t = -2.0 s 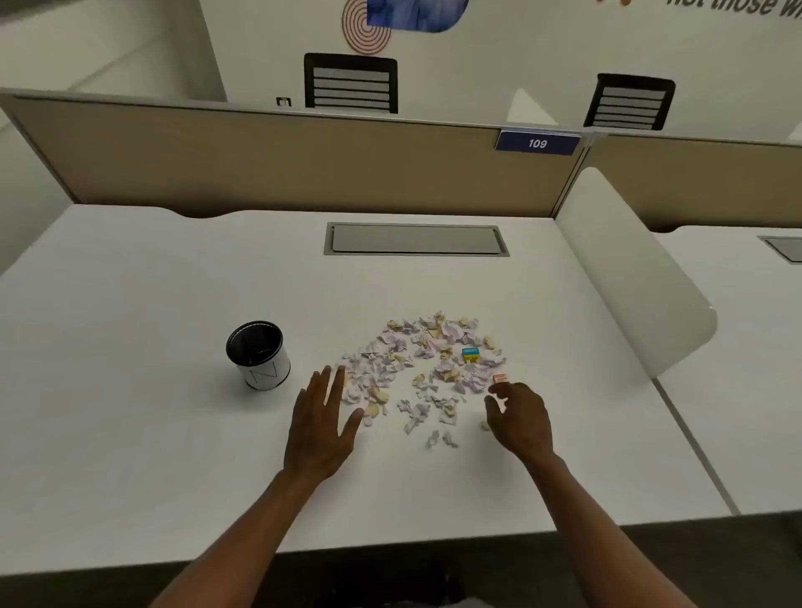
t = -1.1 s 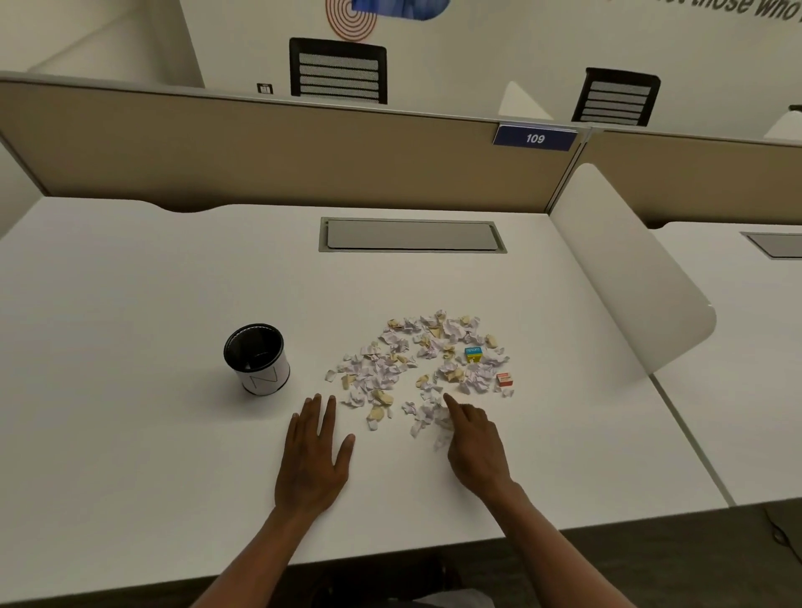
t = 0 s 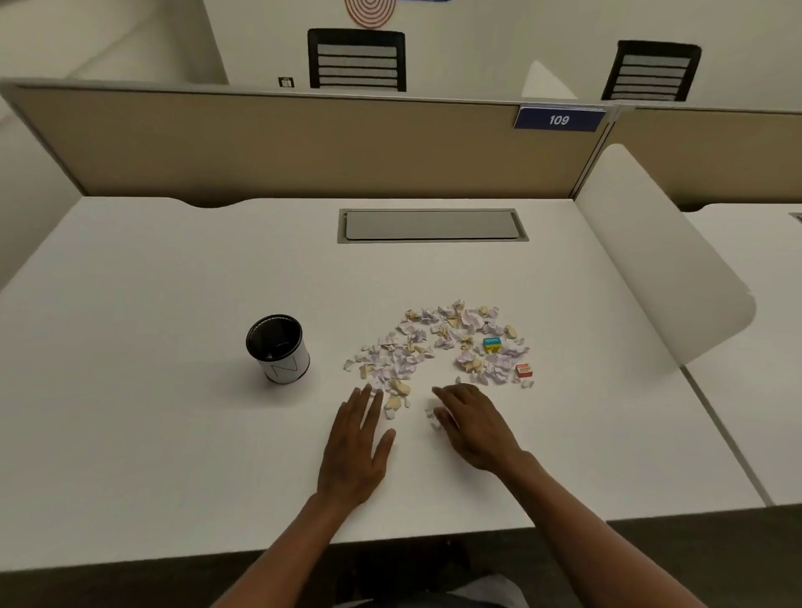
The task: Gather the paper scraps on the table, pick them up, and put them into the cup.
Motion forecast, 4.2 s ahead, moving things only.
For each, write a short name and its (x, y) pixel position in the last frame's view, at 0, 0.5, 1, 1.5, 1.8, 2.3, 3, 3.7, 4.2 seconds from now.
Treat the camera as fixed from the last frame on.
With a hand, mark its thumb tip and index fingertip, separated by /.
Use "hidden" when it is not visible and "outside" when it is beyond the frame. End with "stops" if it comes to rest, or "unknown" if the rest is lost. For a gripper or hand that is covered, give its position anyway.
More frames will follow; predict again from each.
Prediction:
bunch of crumpled paper scraps: (431, 411) (460, 420) (452, 414) (443, 419) (444, 420) (440, 423) (396, 387) (267, 322) (279, 349)
left hand: (390, 430)/(376, 389) (442, 436)/(427, 393) (442, 411)/(416, 376) (427, 444)/(396, 405) (449, 450)/(415, 384) (441, 429)/(446, 415) (397, 394)/(393, 378) (271, 333)/(259, 318) (255, 344)/(256, 303)
right hand: (441, 406)/(437, 384) (521, 423)/(523, 404) (481, 406)/(472, 383) (462, 422)/(469, 381) (457, 455)/(461, 389) (449, 435)/(442, 412) (402, 397)/(399, 389) (277, 334)/(273, 316) (296, 319)/(279, 305)

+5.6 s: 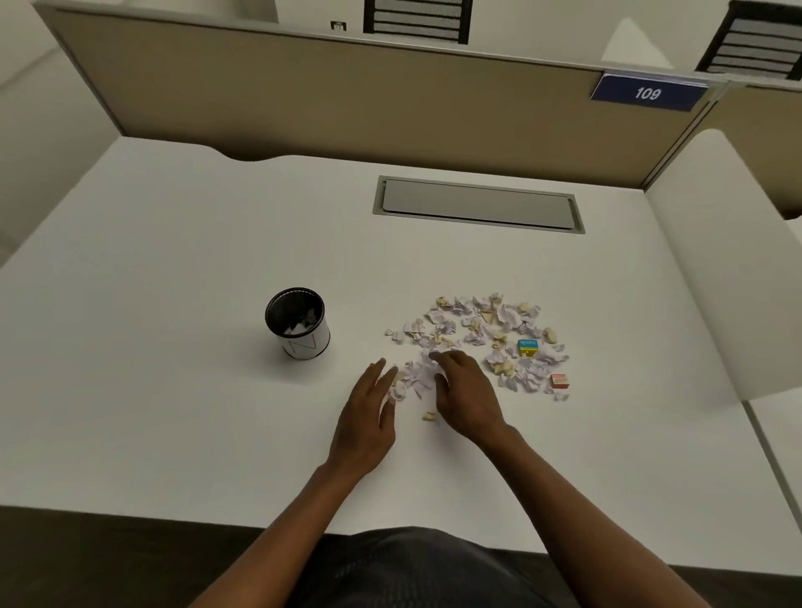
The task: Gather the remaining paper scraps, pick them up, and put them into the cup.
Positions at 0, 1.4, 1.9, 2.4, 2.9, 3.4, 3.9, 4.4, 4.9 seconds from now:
bunch of crumpled paper scraps: (416, 372) (434, 391) (411, 392) (423, 394) (418, 391) (412, 389) (397, 358) (313, 289) (297, 308)
left hand: (388, 399)/(393, 366) (411, 380)/(415, 350) (365, 387)/(363, 362) (397, 381)/(393, 357) (405, 404)/(410, 358) (405, 394)/(410, 389) (392, 369)/(389, 352) (309, 297)/(305, 285) (284, 318)/(292, 287)
right hand: (439, 376)/(432, 354) (464, 361)/(455, 335) (449, 387)/(432, 367) (435, 401)/(456, 360) (416, 425)/(437, 361) (410, 402)/(415, 385) (395, 375)/(397, 360) (311, 307)/(319, 296) (292, 303)/(294, 279)

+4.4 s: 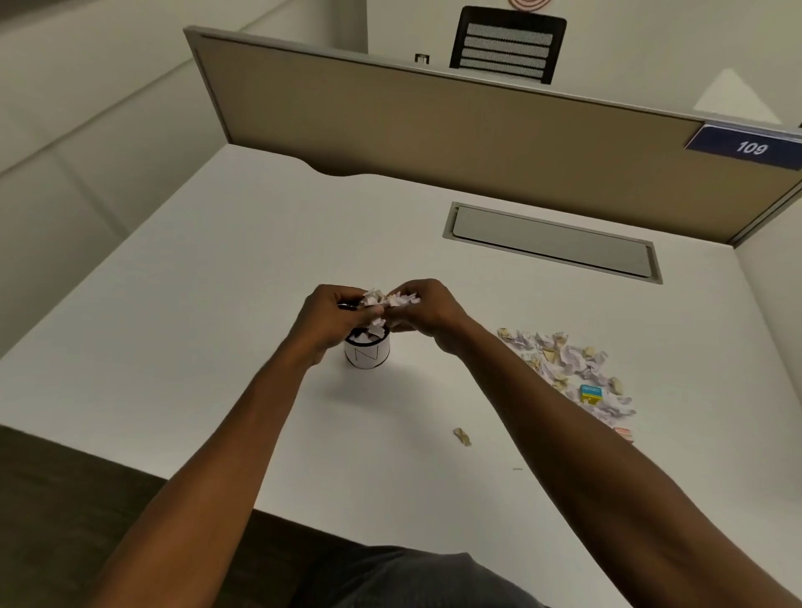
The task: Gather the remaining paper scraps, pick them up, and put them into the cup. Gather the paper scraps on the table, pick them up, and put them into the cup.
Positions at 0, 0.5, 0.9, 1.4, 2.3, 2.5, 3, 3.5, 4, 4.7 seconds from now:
bunch of crumpled paper scraps: (383, 302) (365, 318) (366, 332) stops
bunch of paper scraps with an orange piece: (591, 419) (591, 419) (591, 419) (591, 419) (576, 416) (557, 424) (538, 426) (542, 435) (547, 438) (542, 443)
left hand: (383, 310)/(380, 298) (355, 326)/(366, 299) (346, 317)/(359, 297) (453, 425)/(452, 407) (452, 430)/(449, 400) (452, 431)/(449, 398) (454, 430)/(449, 398) (474, 450)/(466, 413) (493, 458)/(482, 420) (496, 461)/(488, 427)
right hand: (383, 320)/(390, 310) (365, 314)/(368, 291) (385, 288)/(375, 290) (528, 402)/(514, 397) (587, 448)/(589, 412) (561, 449)/(563, 413) (552, 430)/(545, 405) (565, 454)/(557, 425) (597, 467)/(597, 429) (571, 452)/(577, 417)

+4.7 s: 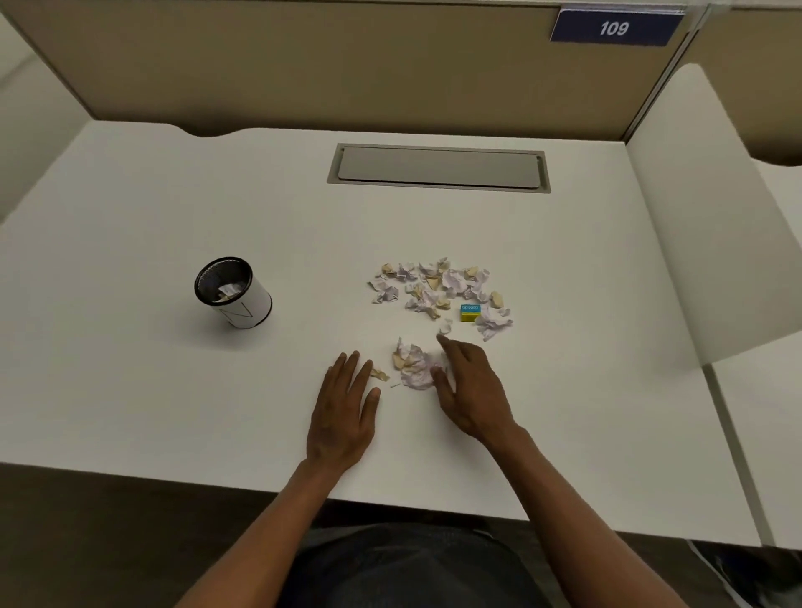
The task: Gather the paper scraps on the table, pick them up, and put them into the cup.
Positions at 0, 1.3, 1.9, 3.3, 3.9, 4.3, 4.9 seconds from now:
bunch of paper scraps with an orange piece: (417, 366) (414, 378) (397, 372) (216, 271) (229, 287) stops
left hand: (373, 391)/(367, 361) (414, 401)/(412, 327) (389, 383)/(395, 367) (203, 289)/(206, 273) (247, 317)/(253, 299) (372, 409)/(370, 376) (385, 410)/(396, 397)
right hand: (436, 368)/(445, 335) (404, 410)/(433, 336) (392, 384)/(397, 365) (208, 276)/(206, 260) (371, 318)/(365, 306) (426, 432)/(442, 412) (494, 373)/(489, 367)

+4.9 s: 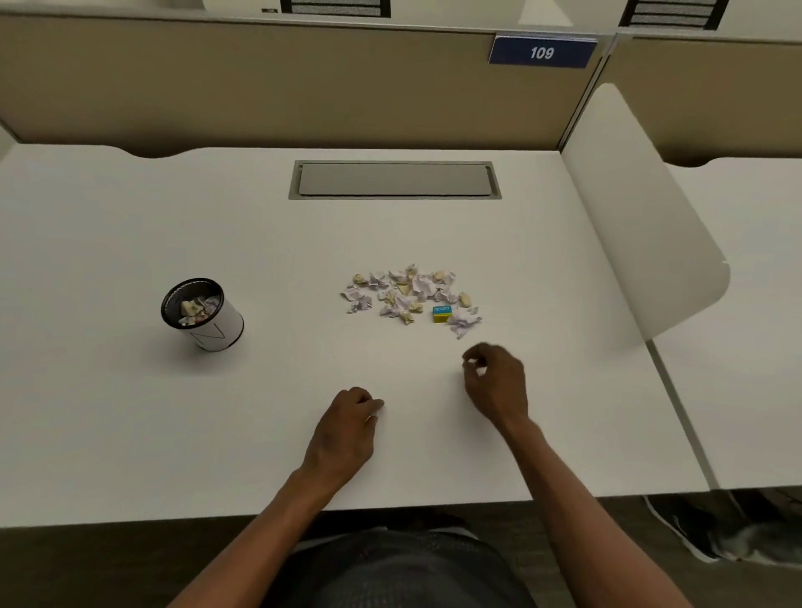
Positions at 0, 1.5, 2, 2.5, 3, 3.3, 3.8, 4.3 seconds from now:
bunch of paper scraps with a blue-yellow piece: (437, 313) (417, 351) (413, 350) (431, 357) (411, 353) (405, 354) (430, 372) (416, 378)
left hand: (372, 415)/(381, 401) (344, 394)/(331, 362) (373, 347)/(366, 315) (408, 347)/(411, 325) (365, 391)/(362, 364) (370, 405)/(364, 376) (415, 362)/(410, 335) (393, 419)/(384, 352)
right hand: (471, 367)/(466, 361) (424, 340)/(407, 303) (435, 354)/(410, 331) (494, 342)/(477, 313) (442, 341)/(424, 316) (420, 364)/(410, 338) (442, 380)/(440, 354) (429, 422)/(441, 346)

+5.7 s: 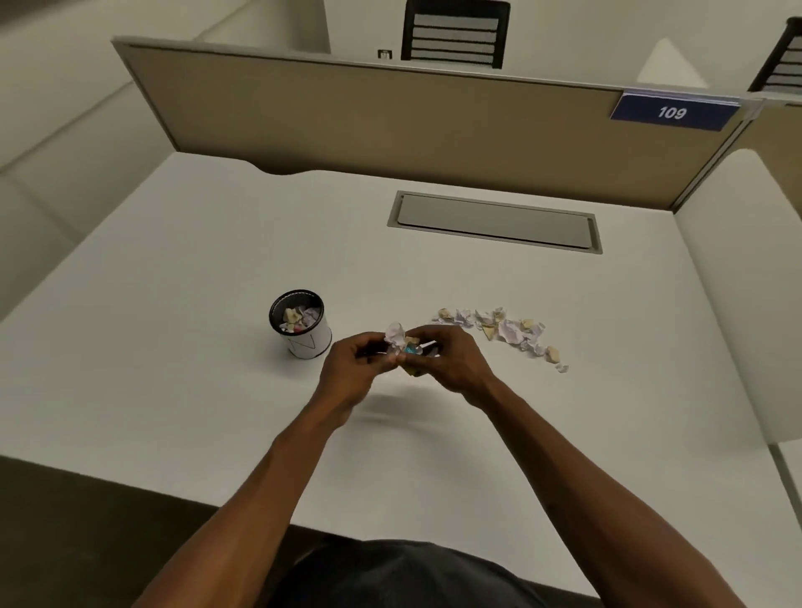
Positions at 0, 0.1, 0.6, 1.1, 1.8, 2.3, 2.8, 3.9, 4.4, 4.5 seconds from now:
bunch of paper scraps with a blue-yellow piece: (403, 343) (375, 324) (292, 305) (298, 313) stops
bunch of crumpled paper scraps: (479, 321) (479, 321) (479, 321) (479, 321) (479, 321) (477, 320) (433, 385) (450, 374) (447, 378) (448, 380)
left hand: (399, 359)/(396, 339) (371, 338)/(368, 319) (284, 316)/(284, 311) (317, 332)/(312, 313) (437, 352)/(433, 321) (449, 392)/(454, 364) (410, 362)/(420, 337) (424, 371)/(429, 351) (424, 387)/(436, 340) (431, 387)/(441, 339)
right hand: (398, 359)/(404, 345) (372, 340)/(379, 322) (303, 320)/(298, 299) (370, 311)/(355, 300) (478, 438)/(474, 404) (501, 357)/(489, 330) (447, 364)/(436, 342) (482, 384)/(474, 352) (468, 403)/(478, 373) (461, 396)/(473, 363)

